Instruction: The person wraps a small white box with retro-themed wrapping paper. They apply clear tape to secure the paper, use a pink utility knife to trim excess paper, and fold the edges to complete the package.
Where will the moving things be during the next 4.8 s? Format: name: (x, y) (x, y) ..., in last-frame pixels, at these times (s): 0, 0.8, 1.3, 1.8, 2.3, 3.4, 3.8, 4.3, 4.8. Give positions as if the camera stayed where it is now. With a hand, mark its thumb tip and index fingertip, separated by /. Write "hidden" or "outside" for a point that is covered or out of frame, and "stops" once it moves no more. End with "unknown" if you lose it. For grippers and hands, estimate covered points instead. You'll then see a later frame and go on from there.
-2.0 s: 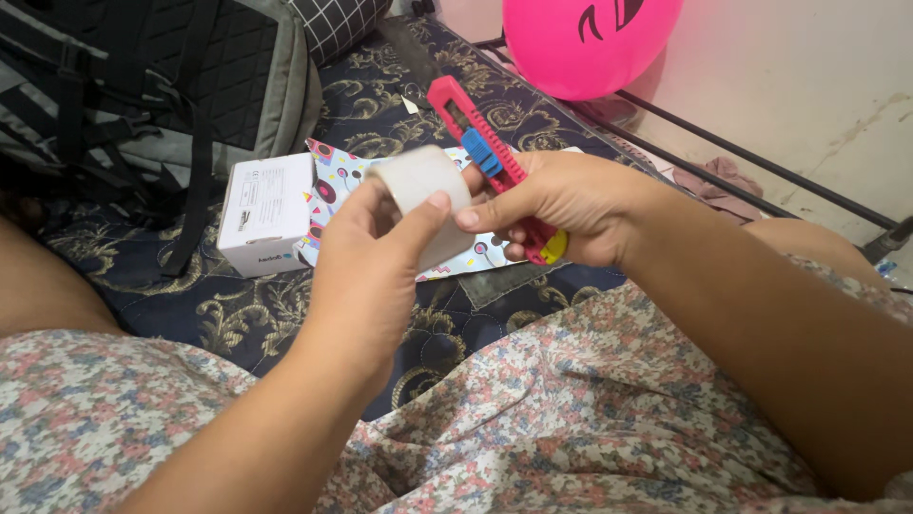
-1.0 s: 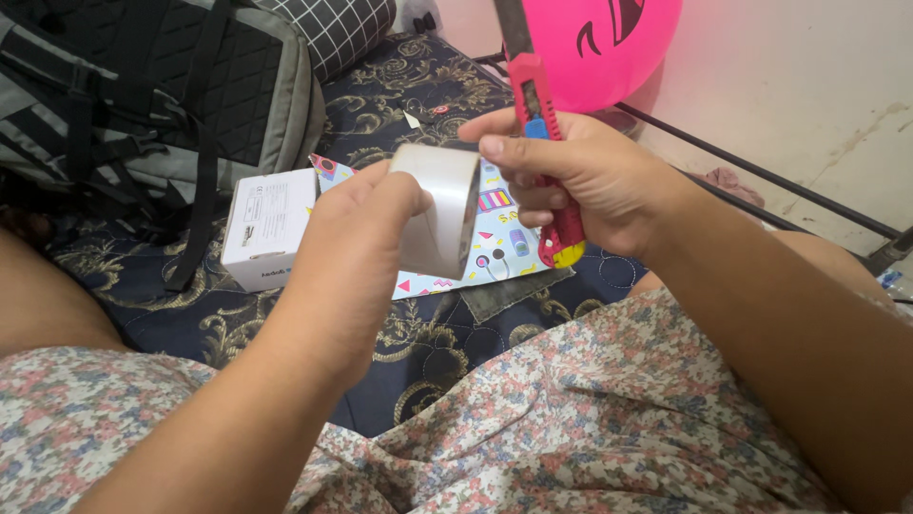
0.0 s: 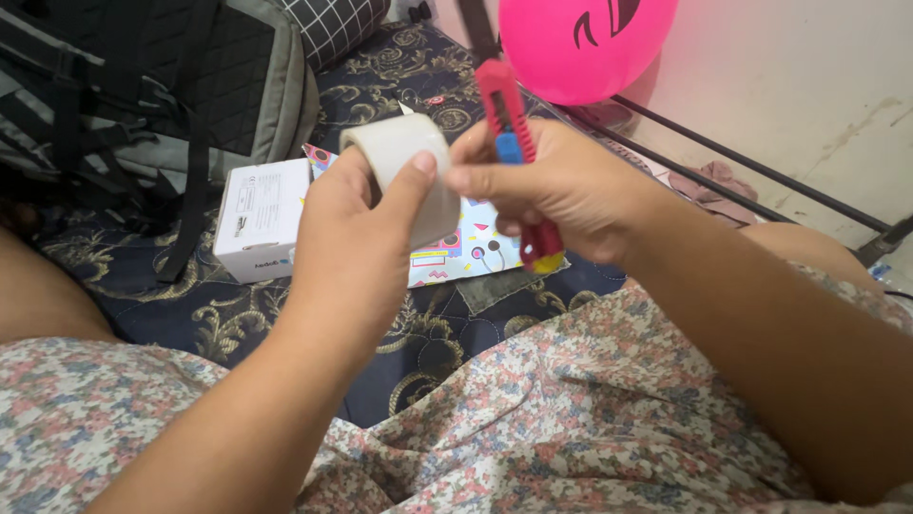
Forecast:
roll of clear tape: (404, 174) (404, 195) (397, 193) (400, 195) (397, 193) (394, 221) (399, 220) (415, 232) (428, 251)
pink utility knife: (514, 150) (510, 139) (507, 144) (508, 141) (505, 142) (487, 170) (487, 166) (492, 162) (476, 187)
left hand: (427, 159)/(433, 152) (445, 198)/(428, 183) (451, 219)/(432, 201) (447, 212)/(429, 196) (445, 206)/(423, 196) (439, 228)/(414, 228) (443, 221)/(421, 216) (446, 237)/(433, 225) (452, 247)/(443, 242)
right hand: (459, 173)/(459, 166) (447, 191)/(443, 157) (452, 207)/(461, 185) (452, 195)/(457, 173) (446, 196)/(455, 166) (436, 227)/(444, 200) (434, 225)/(454, 209) (450, 203)/(455, 204) (454, 215)/(458, 205)

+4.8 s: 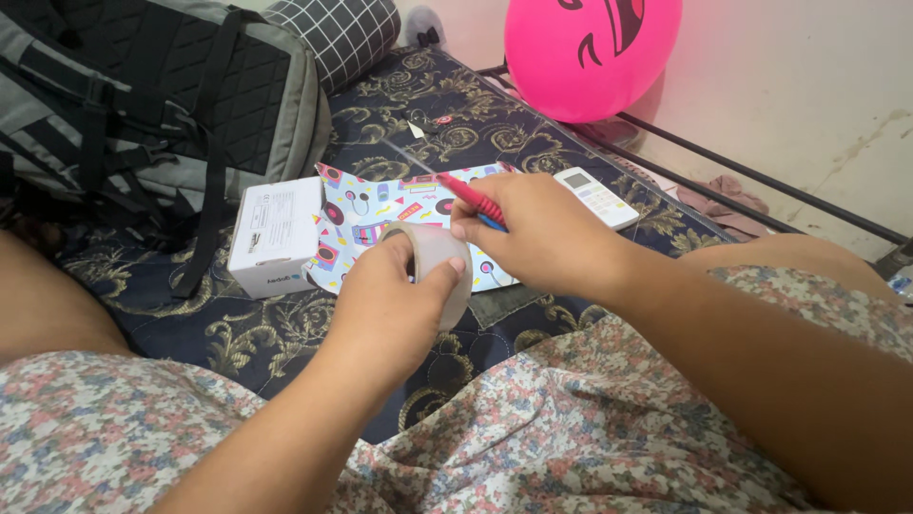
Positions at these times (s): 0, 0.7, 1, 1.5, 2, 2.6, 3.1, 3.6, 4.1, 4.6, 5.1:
roll of clear tape: (432, 267) (415, 220) (406, 223) (414, 234) (419, 232) (434, 238) (464, 269) (464, 288) (485, 349) (490, 363) (501, 384)
pink utility knife: (479, 204) (519, 156) (503, 170) (481, 194) (488, 196) (501, 171) (479, 180) (493, 175) (489, 191) (490, 200) (497, 218)
left hand: (456, 263)/(447, 258) (445, 224)/(433, 210) (442, 231)/(428, 217) (452, 242)/(426, 236) (457, 243)/(431, 238) (470, 269)/(449, 232) (472, 239)/(476, 240) (488, 304)/(426, 242) (483, 298)/(473, 298) (488, 316)/(470, 262) (491, 320)/(490, 271)
right hand: (458, 232)/(461, 222) (470, 192)/(457, 184) (456, 204)/(451, 187) (461, 218)/(468, 201) (460, 220)/(475, 215) (455, 215)/(475, 207) (471, 200)/(480, 181) (458, 198)/(472, 193) (454, 223)/(469, 219) (459, 237)/(469, 241) (455, 258)/(469, 257)

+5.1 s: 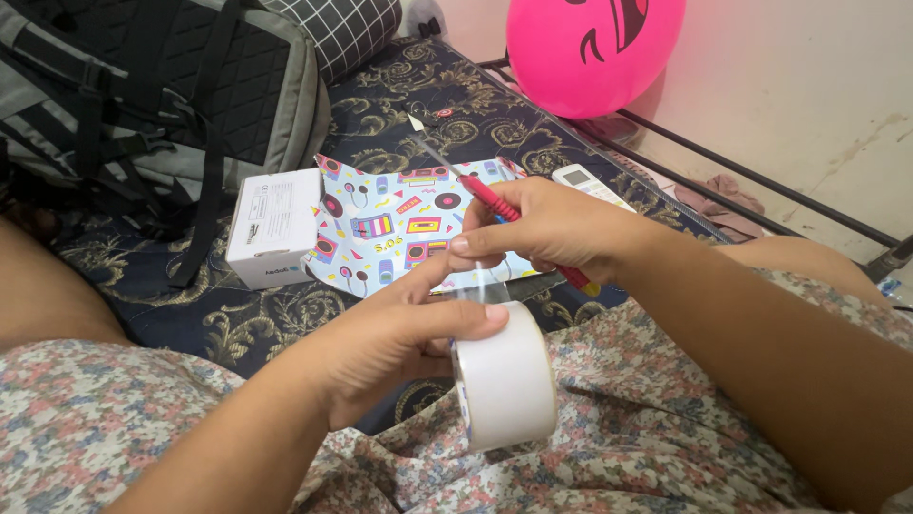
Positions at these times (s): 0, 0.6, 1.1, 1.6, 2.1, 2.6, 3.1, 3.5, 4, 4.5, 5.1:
roll of clear tape: (504, 376) (493, 372) (443, 355) (457, 368) stops
pink utility knife: (502, 208) (522, 234) (498, 208) (494, 270) (492, 277) (486, 278) (478, 282) (476, 279) (463, 286) (478, 277) (487, 275)
left hand: (495, 311)/(494, 262) (485, 316)/(499, 253) (416, 284)/(427, 269) (444, 311)/(450, 288) stops
right hand: (459, 249)/(472, 248) (452, 219)/(476, 248) (499, 220)/(483, 223) (490, 285)/(487, 281) (481, 300)/(472, 284) (469, 301)/(468, 278) (468, 305)/(462, 277) (467, 302)/(463, 274) (456, 308)/(461, 283) (472, 298)/(478, 280) (481, 293)/(490, 274)

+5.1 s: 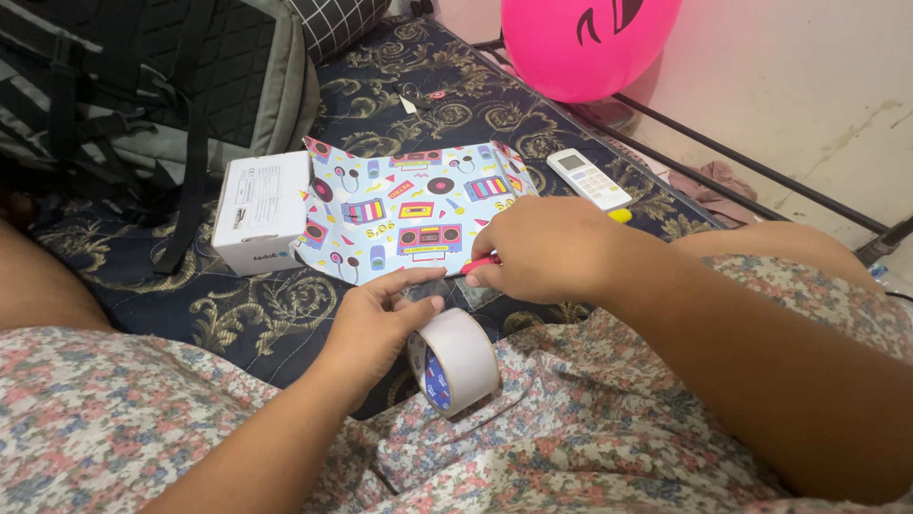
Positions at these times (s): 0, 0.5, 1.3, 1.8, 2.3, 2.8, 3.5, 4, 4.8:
roll of clear tape: (454, 363) (454, 364) (464, 357) (460, 355) (448, 343) (460, 349) (459, 351) (457, 352) (448, 352)
pink utility knife: (481, 266) (504, 260) (461, 250) (477, 206) (477, 195) (474, 200) (474, 192) (479, 195) (508, 224)
piece of clear tape: hidden (425, 267) (402, 253) (387, 275) (387, 216) (401, 188) (408, 182) (401, 183) (385, 190)
left hand: (440, 308)/(444, 278) (438, 312)/(434, 265) (475, 346)/(403, 252) (461, 318)/(384, 276) (454, 304)/(392, 215) (453, 306)/(403, 188) (452, 299)/(407, 180) (450, 300)/(401, 182) (437, 288)/(387, 187)
right hand: (475, 284)/(483, 265) (500, 277)/(512, 265) (461, 295)/(461, 282) (459, 249)/(456, 240) (458, 238)/(456, 225) (455, 241)/(455, 230) (451, 243)/(449, 207) (445, 242)/(467, 217) (458, 260)/(474, 238)

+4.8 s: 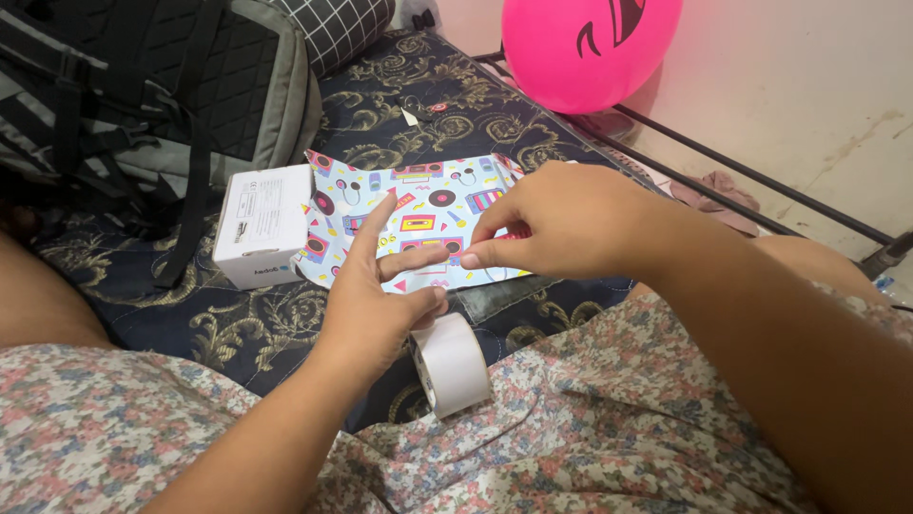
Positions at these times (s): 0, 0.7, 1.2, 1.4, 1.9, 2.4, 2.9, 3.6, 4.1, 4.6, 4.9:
pink utility knife: (511, 236) (495, 245) (479, 255) (478, 257) (490, 253) (519, 235) (466, 230) (465, 230) (475, 210) stops
piece of clear tape: (388, 201) (404, 197) (408, 199) (411, 198) (401, 200) (389, 204) (381, 201) (376, 223) (366, 201) (370, 162) (378, 153)
piece of clear tape: hidden hidden hidden hidden hidden (434, 257) (433, 248) (415, 281) (414, 246) (422, 218) (429, 208)
left hand: (439, 299)/(390, 198) (445, 303)/(405, 194) (452, 305)/(411, 194) (451, 307)/(413, 195) (444, 302)/(401, 197) (440, 303)/(392, 198) (443, 301)/(384, 196) (451, 323)/(367, 230) (457, 301)/(364, 198) (454, 271)/(367, 161) (457, 276)/(379, 150)
right hand: (461, 272)/(477, 249) (458, 275)/(479, 256) (456, 275)/(473, 260) (455, 278)/(487, 263) (462, 277)/(505, 270) (493, 250)/(529, 257) (449, 285)/(460, 276) (443, 267)/(449, 250) (445, 253)/(456, 241) (440, 254)/(458, 243) (436, 254)/(464, 246)

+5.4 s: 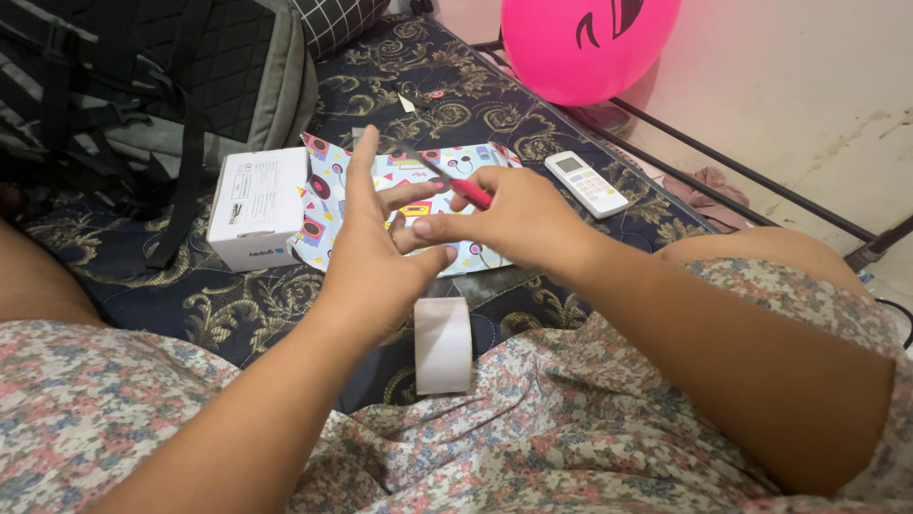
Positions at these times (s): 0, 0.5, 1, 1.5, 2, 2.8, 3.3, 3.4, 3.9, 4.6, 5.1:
pink utility knife: (472, 193) (513, 214) (489, 227) (485, 225) (475, 228) (491, 225) (528, 211) (522, 181) (475, 185) stops
piece of clear tape: (365, 137) (356, 121) (366, 109) (379, 115) (394, 111) (389, 111) (379, 114) (374, 114) (368, 117) (384, 107) (386, 118)
piece of clear tape: (427, 188) (384, 165) (391, 151) (401, 159) (418, 154) (412, 155) (401, 155) (394, 154) (382, 159) (392, 151) (401, 166)
piece of clear tape: hidden hidden hidden hidden hidden hidden (433, 225) (431, 222) (423, 210) (431, 199) (438, 201)
left hand: (444, 257)/(368, 135) (418, 251)/(357, 116) (416, 255)/(367, 111) (424, 255)/(378, 111) (427, 256)/(398, 107) (425, 255)/(391, 105) (420, 259)/(383, 112) (422, 258)/(376, 112) (429, 252)/(368, 114) (433, 246)/(383, 104) (437, 232)/(390, 112)
right hand: (427, 233)/(464, 221) (485, 250)/(504, 238) (452, 253)/(486, 245) (452, 248)/(485, 240) (452, 250)/(480, 229) (465, 245)/(498, 236) (489, 233)/(524, 234) (477, 219)/(506, 224) (433, 245)/(451, 218) (437, 238)/(451, 207) (436, 236)/(451, 197)

